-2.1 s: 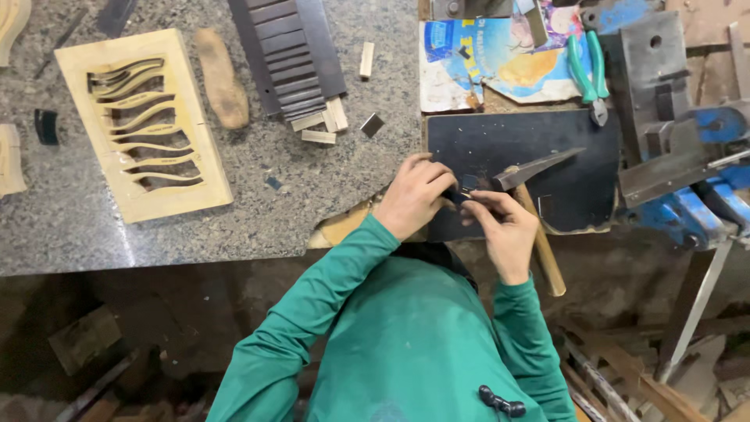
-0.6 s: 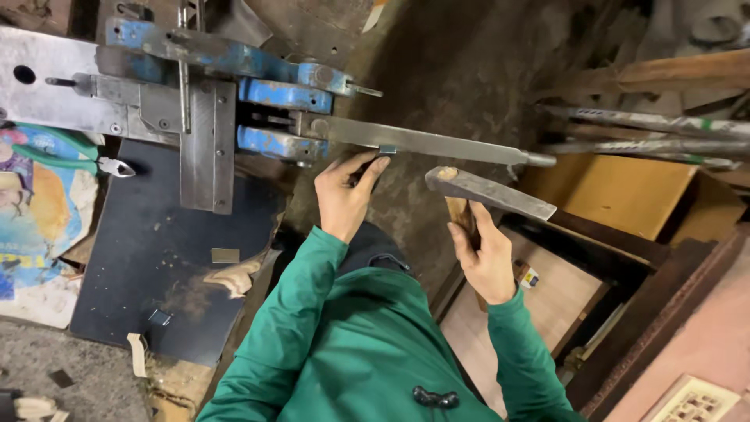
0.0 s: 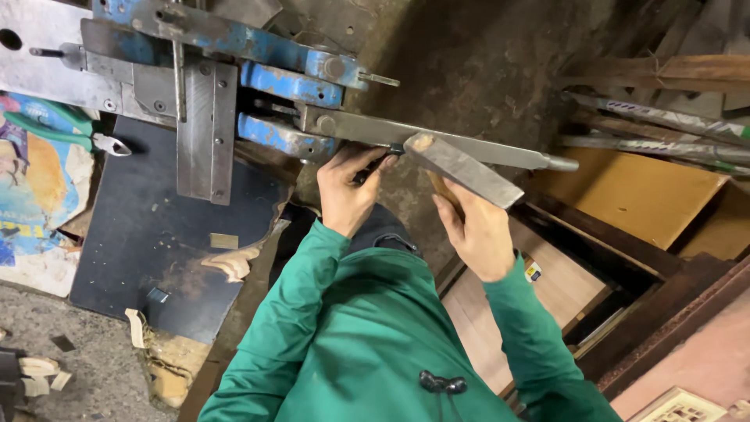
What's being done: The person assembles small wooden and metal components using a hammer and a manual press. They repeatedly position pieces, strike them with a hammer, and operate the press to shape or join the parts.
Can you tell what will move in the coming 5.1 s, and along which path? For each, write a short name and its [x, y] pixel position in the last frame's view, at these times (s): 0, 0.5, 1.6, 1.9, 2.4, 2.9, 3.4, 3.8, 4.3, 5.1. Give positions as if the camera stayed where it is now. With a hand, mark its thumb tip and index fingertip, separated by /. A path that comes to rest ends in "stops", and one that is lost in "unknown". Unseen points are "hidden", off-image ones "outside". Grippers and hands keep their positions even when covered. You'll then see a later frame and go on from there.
wooden-handled hammer: [445, 182] [447, 186] [453, 174] [476, 203] [410, 241] [410, 233] [423, 231] [459, 221] [466, 197] [456, 176]
short curved blue steel strip: [382, 157] [374, 158] [370, 163] [368, 196] [312, 259] [337, 243] [371, 273] [367, 217] [387, 159] [385, 154]
left hand: [389, 161]/[383, 149] [379, 160]/[374, 147] [376, 167]/[369, 155] [369, 198]/[375, 191] [293, 227]/[323, 257] [285, 258]/[251, 225] [358, 296]/[369, 262] [359, 223]/[372, 206] [390, 165]/[381, 155] [388, 159]/[381, 151]
right hand: [438, 200]/[448, 176] [439, 201]/[450, 181] [447, 195]/[459, 163] [474, 221]/[491, 179] [393, 267]/[401, 223] [371, 272]/[395, 240] [400, 274]/[394, 205] [440, 247]/[446, 210] [453, 216]/[472, 185] [443, 194]/[459, 170]

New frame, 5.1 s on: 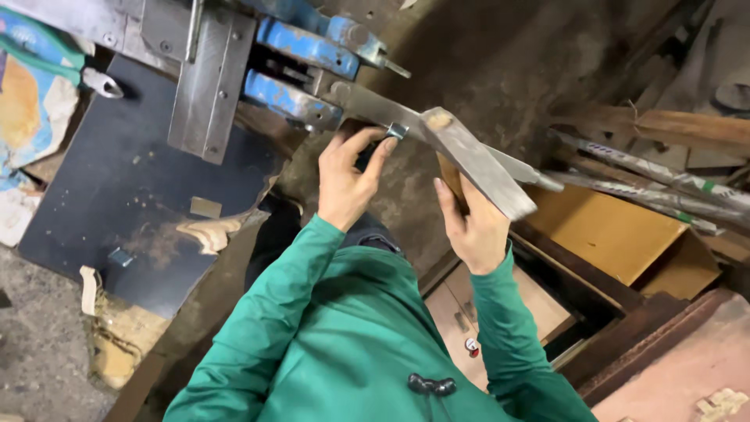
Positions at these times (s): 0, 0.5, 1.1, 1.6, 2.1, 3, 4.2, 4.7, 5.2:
wooden-handled hammer: [455, 166] [431, 162] [409, 206] [200, 235] [146, 201] stops
short curved blue steel strip: [389, 136] [382, 142] [289, 228] [52, 362] [26, 396] [24, 385] stops
long blue steel strip: hidden hidden hidden hidden hidden hidden outside outside [67, 337]
curved slotted wooden piece: [89, 290] [89, 290] [89, 290] [89, 290] [89, 290] [77, 289] [70, 260] [55, 283] [39, 286]
left hand: [392, 141]/[385, 132] [392, 146]/[383, 132] [279, 217]/[286, 209] [26, 350]/[37, 348] [26, 382]/[33, 379] [76, 311]/[89, 284] [89, 280]/[44, 266] [57, 295]/[22, 281] [113, 345]/[92, 328]
right hand: [441, 182]/[460, 159] [420, 182]/[437, 165] [372, 234]/[391, 191] [177, 281]/[169, 247] [91, 316]/[39, 314] [120, 287]/[76, 265] outside [98, 299]/[70, 294] [73, 357]/[18, 362]

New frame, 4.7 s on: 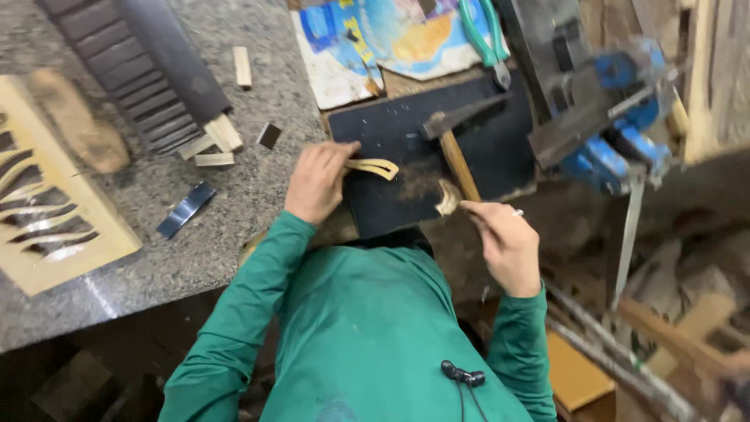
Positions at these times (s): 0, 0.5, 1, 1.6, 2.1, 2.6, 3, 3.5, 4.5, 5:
long blue steel strip: [460, 68] [367, 214] [348, 215] [327, 209] [289, 220] [277, 215] [448, 150] [558, 51] [492, 62] [519, 23]
long steel press lever: [628, 240] [628, 240] [628, 240] [628, 240] [628, 240] [628, 240] [628, 240] [580, 260] [593, 267] [604, 261]
left hand: [338, 171]/[355, 147] [339, 240]/[356, 217] [311, 240]/[320, 223] [304, 230]/[314, 210] [343, 206]/[353, 187] [342, 201]/[361, 181] [430, 165]/[445, 150] [554, 57]/[567, 41] [532, 39]/[541, 26] [540, 26]/[554, 24]
right hand: [479, 216]/[470, 200] [389, 235]/[388, 214] [397, 194]/[400, 164] [394, 182]/[381, 168] [389, 183]/[378, 174] [387, 187]/[373, 169] [562, 234]/[601, 216] [600, 306]/[614, 307] [614, 306]/[625, 306] [615, 301]/[625, 301]

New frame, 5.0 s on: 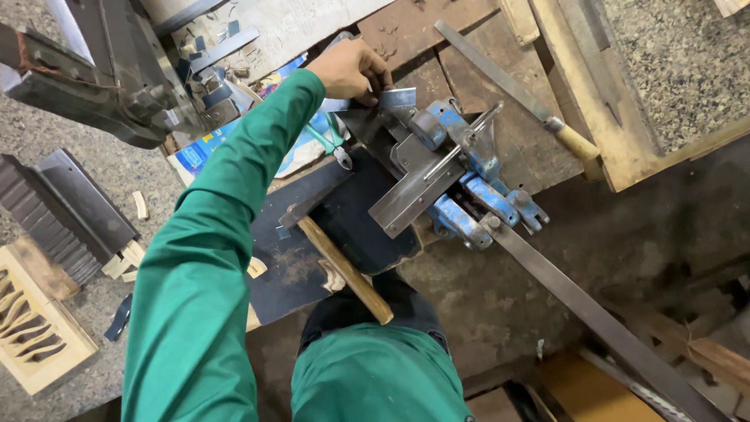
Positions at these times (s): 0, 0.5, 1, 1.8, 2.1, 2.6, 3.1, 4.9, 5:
long blue steel strip: [346, 103] [368, 118] [379, 114] [351, 136] [312, 232] [67, 419] outside [54, 227] [51, 226]
flat dark steel bar: hidden hidden hidden hidden [16, 219] [16, 219] [16, 219] outside outside
long steel press lever: [598, 321] [593, 320] [578, 305] [570, 311] [520, 318] stops
left hand: [369, 98]/[389, 89] [364, 128]/[369, 112] [369, 126]/[374, 114] [355, 150]/[363, 125] [299, 256]/[301, 225] [111, 399]/[114, 366] [4, 396]/outside [28, 223]/[19, 221] outside
right hand: [655, 374]/[681, 373] [659, 381]/[685, 379] [645, 365]/[670, 358] [620, 378]/[640, 375] [584, 344]/[614, 326] [298, 353]/[293, 331] [107, 357]/[131, 358] [130, 267]/[144, 279] [127, 266]/[142, 279]

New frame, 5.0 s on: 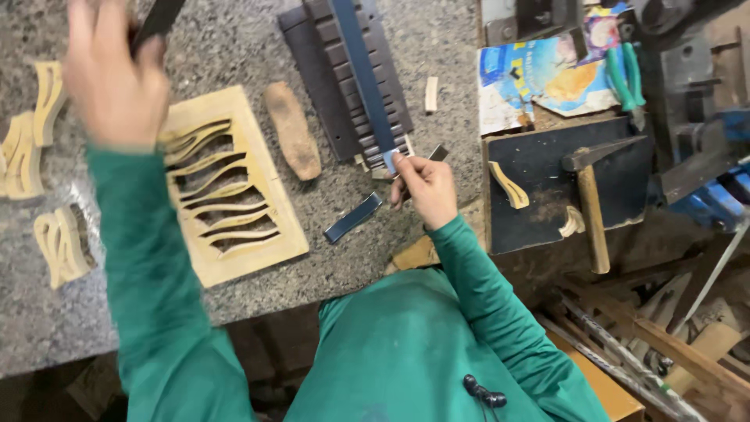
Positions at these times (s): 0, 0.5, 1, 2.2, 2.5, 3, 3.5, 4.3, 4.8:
wooden-handled hammer: [588, 192] [588, 192] [588, 185] [443, 196] [450, 196] [592, 222] [546, 176] [572, 187] [572, 187]
long blue steel strip: [363, 64] [360, 73] [352, 85] [352, 85] [352, 85] [352, 85] [352, 85] [341, 75] [382, 126]
flat dark steel bar: [159, 18] [368, 161] [376, 157] [376, 164] [378, 164] [378, 159] [377, 159] [168, 29] [169, 93]
left hand: [150, 55]/[133, 43] [322, 187]/[329, 168] [321, 190]/[330, 169] [323, 196]/[331, 177] [325, 196]/[332, 179] [327, 193]/[336, 175] [330, 194]/[336, 168] [158, 66]/[136, 46] [427, 209]/[432, 180]
right hand: [398, 156]/[390, 176] [398, 161]/[393, 182] [555, 171]/[583, 165] [440, 225]/[453, 183] [442, 224]/[460, 183] [458, 239]/[467, 212] [539, 203]/[560, 162] [399, 182]/[391, 155] [470, 239]/[459, 225]

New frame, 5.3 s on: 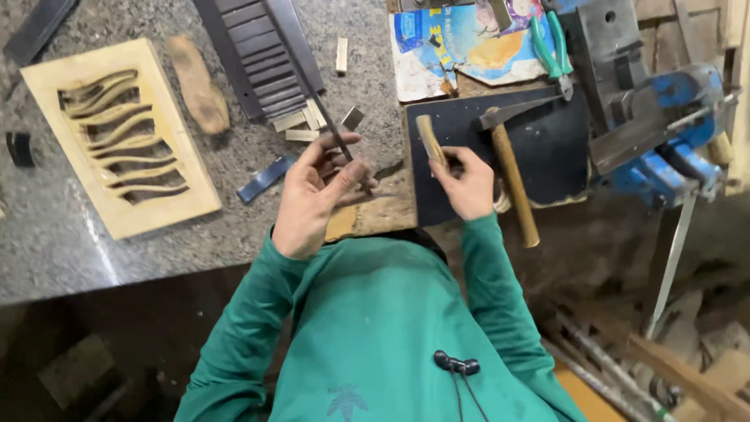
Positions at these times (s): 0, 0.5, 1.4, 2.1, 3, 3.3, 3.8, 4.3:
long blue steel strip: [307, 84] [414, 119] [352, 80] [224, 15] [238, 2] [239, 12] [233, 20] [230, 21]
curved slotted wooden piece: [431, 143] [458, 174] [455, 137] [446, 134] stops
flat dark steel bar: [41, 26] [41, 26] [41, 26] outside [175, 54] [211, 70] [223, 71] [207, 81]
left hand: [359, 170]/[358, 143] [454, 205]/[441, 154] [385, 159]/[387, 143] [102, 29]/outside [185, 131]/[193, 105] [204, 136]/[208, 117] [207, 137]/[213, 119] [208, 139]/[215, 115]
right hand: [433, 163]/[443, 148] [476, 207]/[477, 176] [457, 151]/[468, 142] [303, 119]/[297, 135] [283, 98]/[274, 118] [284, 101]/[273, 122] [472, 129]/[506, 118] [277, 102]/[268, 126]

